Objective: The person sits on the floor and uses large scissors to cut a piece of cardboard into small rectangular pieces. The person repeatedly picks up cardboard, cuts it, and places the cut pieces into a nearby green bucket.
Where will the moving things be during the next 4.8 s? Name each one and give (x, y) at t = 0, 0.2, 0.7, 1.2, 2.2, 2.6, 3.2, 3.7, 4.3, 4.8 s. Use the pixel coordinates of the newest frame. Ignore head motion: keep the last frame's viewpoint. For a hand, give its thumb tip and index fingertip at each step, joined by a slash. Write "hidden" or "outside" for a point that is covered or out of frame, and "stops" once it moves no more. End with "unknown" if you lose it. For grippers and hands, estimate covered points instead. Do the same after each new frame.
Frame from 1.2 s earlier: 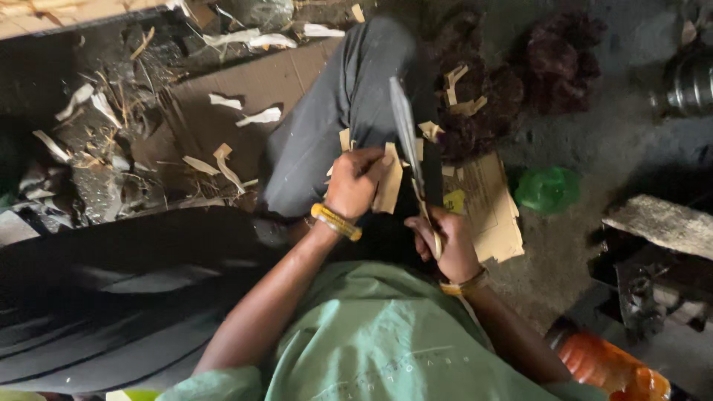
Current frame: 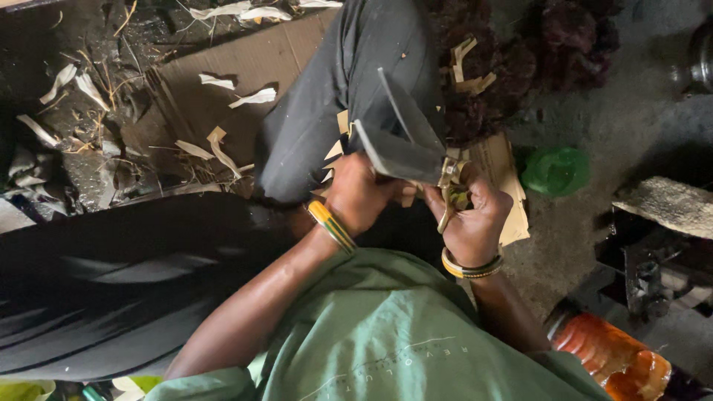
large metal scissors with brass handles: (441, 165) (442, 163) (456, 136) (420, 158) (414, 155) (427, 146) (432, 144) (406, 147) (468, 153) (486, 165)
small tan cardboard strip: (405, 194) (407, 191) (387, 138) (392, 101) (398, 110) (385, 125) (383, 170) (399, 180) (398, 172) (397, 170)
left hand: (408, 185)/(411, 168) (406, 187)/(407, 180) (368, 137)/(367, 130) (377, 100)/(374, 88) (388, 110)/(391, 101) (376, 117)/(385, 112) (374, 149)/(382, 129) (395, 183)/(387, 125) (387, 174)/(389, 151) (380, 174)/(385, 168)
right hand: (423, 182)/(441, 171) (418, 184)/(430, 177) (431, 187)/(440, 167) (430, 207)/(416, 215) (411, 199)/(412, 213) (416, 194)/(416, 199) (395, 189)/(422, 164) (394, 179)/(406, 163) (416, 179)/(436, 168) (429, 188)/(450, 176)

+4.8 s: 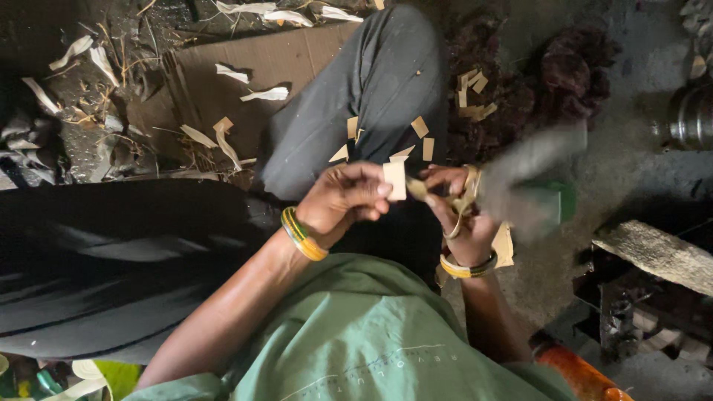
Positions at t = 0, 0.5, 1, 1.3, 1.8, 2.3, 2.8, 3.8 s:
large metal scissors with brass handles: (485, 186) (424, 186) (416, 184) (413, 182) (412, 180) (413, 179) (417, 179) (393, 181)
small tan cardboard strip: (399, 182) (408, 87) (411, 91) (415, 105) (416, 110) (414, 108) (405, 107) (392, 114)
left hand: (382, 183)/(388, 178) (402, 116)/(393, 83) (398, 122)/(398, 132) (400, 139)/(401, 138) (406, 144)/(403, 146) (403, 143)/(402, 146) (406, 140)/(396, 145) (396, 145)/(389, 156)
right hand: (428, 202)/(450, 193) (430, 231)/(420, 234) (416, 224)/(419, 237) (413, 223)/(416, 237) (410, 222)/(413, 235) (412, 222)/(412, 232) (427, 222)/(404, 236) (392, 219)/(380, 234)

